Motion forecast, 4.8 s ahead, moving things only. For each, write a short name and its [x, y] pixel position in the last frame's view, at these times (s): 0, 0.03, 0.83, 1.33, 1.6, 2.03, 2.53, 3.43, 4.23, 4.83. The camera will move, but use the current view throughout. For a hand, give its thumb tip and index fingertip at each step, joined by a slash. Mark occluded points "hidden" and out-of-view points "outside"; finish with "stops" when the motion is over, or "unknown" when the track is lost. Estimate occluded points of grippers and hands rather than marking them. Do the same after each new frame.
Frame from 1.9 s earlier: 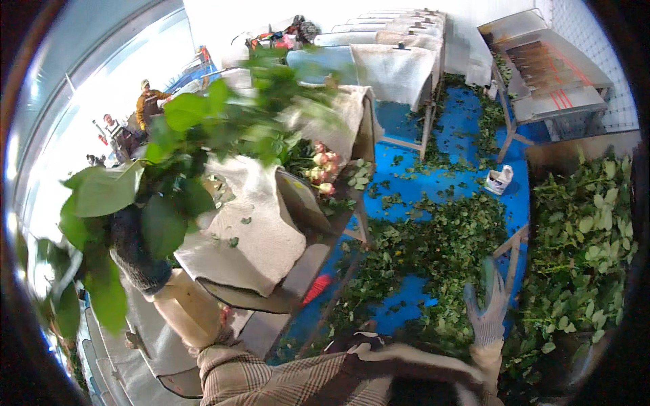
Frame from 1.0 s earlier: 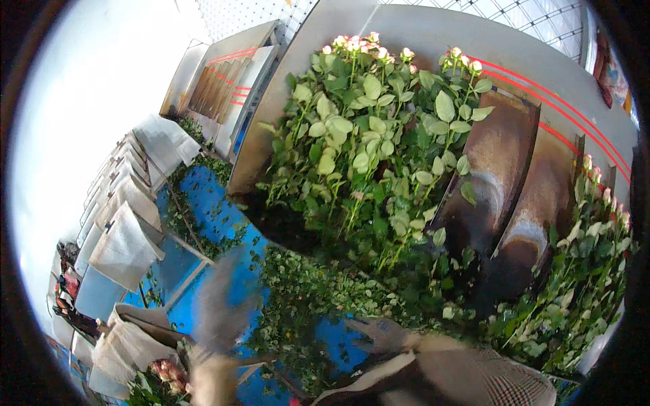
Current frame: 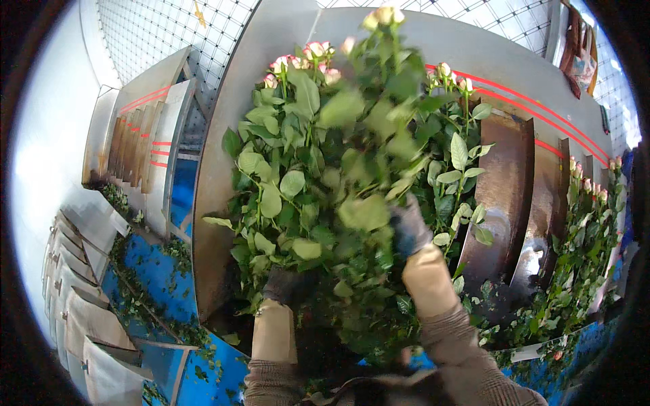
leafy bunch of pink-white roses: [374, 167] [392, 158] [539, 169] [581, 198] [568, 191] [525, 133] [566, 188] [518, 158] [566, 182] [577, 225]
long-stemmed pink-white rose: hidden hidden hidden [548, 183] [570, 188] [536, 233] [577, 252] hidden hidden hidden
long-stemmed pink-white rose: hidden hidden hidden hidden hidden hidden hidden [531, 235] [580, 259] hidden
left hand: [315, 269]/[302, 245] [314, 270]/[300, 246] [468, 297]/[456, 265] [492, 307]/[482, 283] [473, 321]/[457, 298] [445, 300]/[423, 276] [487, 295]/[480, 275] [433, 326]/[404, 306] [492, 304]/[458, 283] [499, 306]/[484, 294]
right hand: [383, 205]/[387, 189] [397, 195]/[401, 178] [483, 218]/[477, 213] [532, 211]/[522, 199] [555, 205]/[556, 199] [522, 283]/[530, 273] [558, 291]/[569, 278] [514, 290]/[530, 273] [559, 295]/[575, 283] [545, 246]/[550, 226]

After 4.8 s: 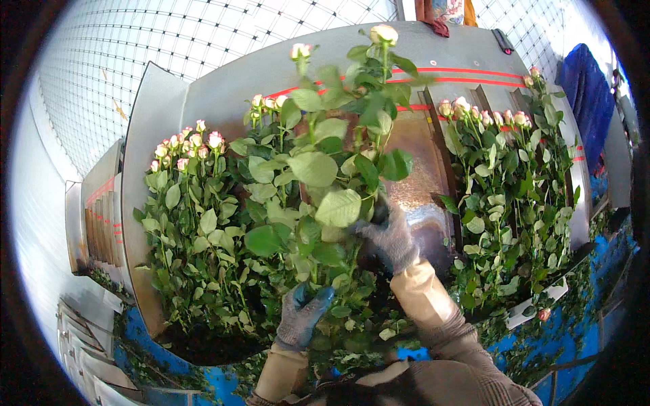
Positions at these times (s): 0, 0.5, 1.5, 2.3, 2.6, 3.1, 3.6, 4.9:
leafy bunch of pink-white roses: [320, 188] [193, 174] [262, 169] [254, 206] [173, 211] [200, 185] [431, 138] [509, 201]
long-stemmed pink-white rose: [378, 152] [416, 202] hidden hidden hidden hidden hidden hidden
long-stemmed pink-white rose: hidden hidden hidden [403, 165] [409, 188] [343, 198] [335, 201] [335, 201]
left hand: [325, 294]/[315, 284] [233, 296]/[211, 291] [282, 311]/[261, 292] [262, 333]/[246, 322] [233, 325]/[215, 316] [258, 303]/[234, 294] [310, 283]/[286, 256] [196, 309]/[192, 301]
right hand: [355, 220]/[361, 195] [412, 249]/[424, 227] [436, 273]/[457, 235] [391, 194]/[399, 180] [406, 244]/[417, 230] [344, 264]/[355, 243] [414, 211]/[424, 184] [504, 251]/[519, 234]

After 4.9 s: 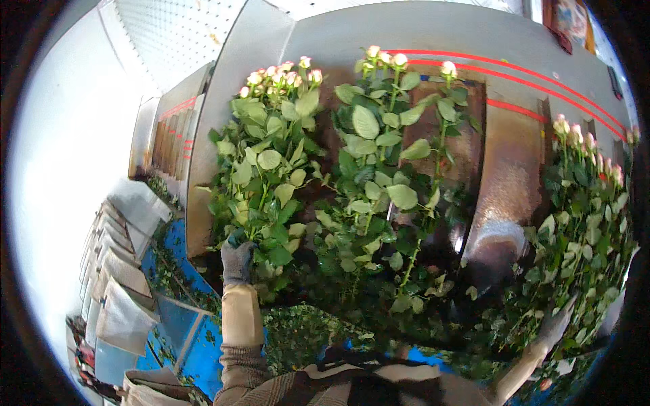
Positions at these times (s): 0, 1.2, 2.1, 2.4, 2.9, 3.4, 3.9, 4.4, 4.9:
leafy bunch of pink-white roses: [259, 183] [275, 198] [206, 177] [223, 156] [251, 196] [259, 192] stops
small bunch of pink-white roses: hidden hidden [518, 201] [519, 219] [517, 213] [496, 215] [476, 195] [370, 151] [281, 132]
long-stemmed pink-white rose: hidden hidden hidden hidden hidden hidden hidden [520, 198] [543, 232]
left hand: [250, 242]/[249, 233] [289, 290]/[291, 276] [240, 285]/[242, 278] [244, 278]/[243, 270] [264, 269]/[262, 259] [368, 300]/[364, 270] [420, 284]/[424, 267] [329, 260]/[355, 251] [322, 257]/[307, 235]
right hand: [557, 302]/[576, 292] [293, 250]/[306, 236] [492, 264]/[519, 247] [481, 300]/[515, 280] [492, 255]/[510, 241] [479, 259]/[482, 251] [454, 245]/[456, 246] [510, 231]/[525, 220] [523, 291]/[544, 274]

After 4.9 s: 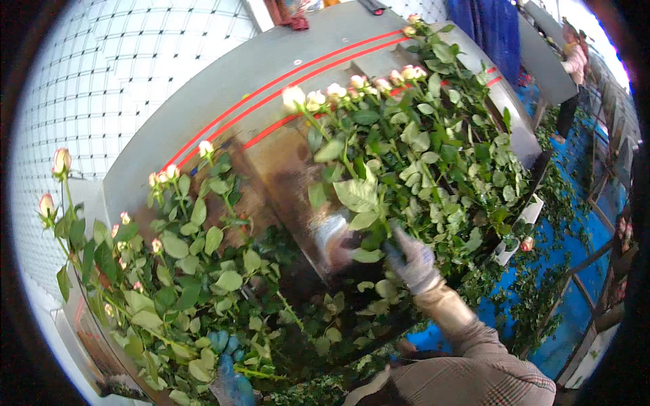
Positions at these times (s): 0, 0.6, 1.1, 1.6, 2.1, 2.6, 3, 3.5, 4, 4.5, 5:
small bunch of pink-white roses: [132, 299] [151, 303] [260, 234] [175, 314] [155, 320] [260, 212] [327, 232] [379, 161] [460, 140] hidden hidden
long-stemmed pink-white rose: [361, 198] [445, 163] hidden hidden hidden hidden hidden hidden hidden hidden hidden
long-stemmed pink-white rose: hidden hidden hidden [336, 179] [345, 209] [448, 148] hidden hidden hidden hidden hidden
left hand: [225, 360]/[207, 353] [225, 366]/[208, 359] [293, 334]/[275, 318] [239, 378]/[213, 371] [237, 368]/[210, 373] [312, 282]/[285, 289] [373, 282]/[356, 286] [438, 283]/[423, 263] [247, 330]/[225, 326] [232, 386]/[201, 390] [240, 383]/[208, 398]
right hand: [392, 250]/[395, 222] [470, 212]/[474, 186] [275, 290]/[270, 270] [338, 214]/[340, 194] [368, 248]/[365, 227] [465, 187]/[464, 164] [444, 243]/[440, 221] [418, 219]/[419, 212] [471, 168]/[470, 161] [491, 169]/[487, 150] [247, 355]/[243, 345]

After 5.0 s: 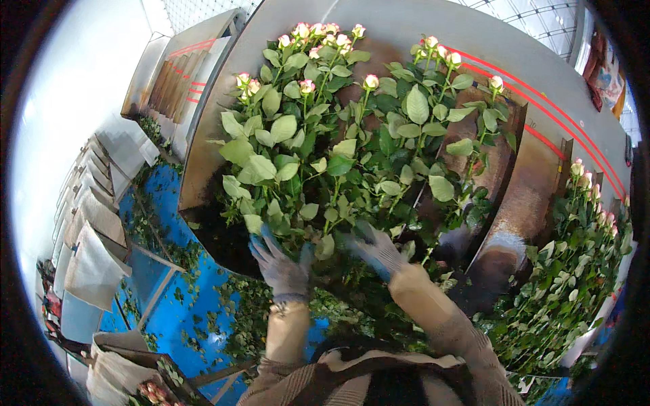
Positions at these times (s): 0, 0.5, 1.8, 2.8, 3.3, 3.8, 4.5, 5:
leafy bunch of pink-white roses: [274, 162] [284, 154] [378, 124] [368, 98] [475, 137] [504, 182] [246, 105] [359, 92]
long-stemmed pink-white rose: hidden hidden [500, 214] [521, 226] stops
long-stemmed pink-white rose: hidden hidden hidden [536, 243] [573, 281] hidden hidden hidden
long-stemmed pink-white rose: hidden hidden hidden hidden hidden [565, 222] [530, 247] [562, 261]
left hand: [307, 250]/[260, 229] [315, 261]/[315, 249] [402, 274]/[392, 250] [361, 279]/[336, 244] [421, 272]/[422, 246] [438, 301]/[427, 280] [294, 264]/[271, 239] [378, 262]/[353, 231]
right hand: [352, 240]/[354, 228] [315, 199]/[328, 174] [465, 285]/[490, 262] [509, 287]/[521, 277] [533, 317]/[559, 306] [547, 243]/[560, 229] [510, 278]/[520, 275] [536, 293]/[552, 284]

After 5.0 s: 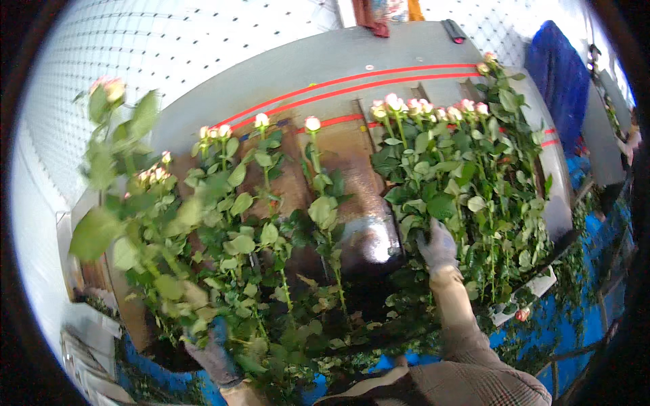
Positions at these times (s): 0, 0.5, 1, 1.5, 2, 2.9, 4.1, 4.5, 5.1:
leafy bunch of pink-white roses: [147, 233] [274, 213] [163, 245] [324, 192] [338, 202] [291, 210] [233, 216] stops
long-stemmed pink-white rose: hidden [343, 174] [368, 204] [368, 204] [370, 204] [365, 193] hidden hidden hidden
leafy bunch of pink-white roses: hidden hidden hidden hidden [145, 243] [145, 243] [145, 266] [116, 261] [103, 278]
left hand: [209, 324]/[188, 313] [308, 322]/[294, 309] [236, 335]/[217, 329] [347, 287]/[342, 279] [343, 274]/[341, 267] [323, 287]/[311, 279] [185, 310]/[166, 307] [152, 313]/[149, 306] [167, 344]/[170, 333]
right hand: [425, 239]/[434, 218] [334, 215]/[345, 204] [370, 239]/[374, 228] [361, 273]/[376, 237] [359, 259]/[377, 229] [361, 255]/[373, 226] [243, 331]/[238, 304] [216, 324]/[205, 302] [166, 310]/[170, 305]

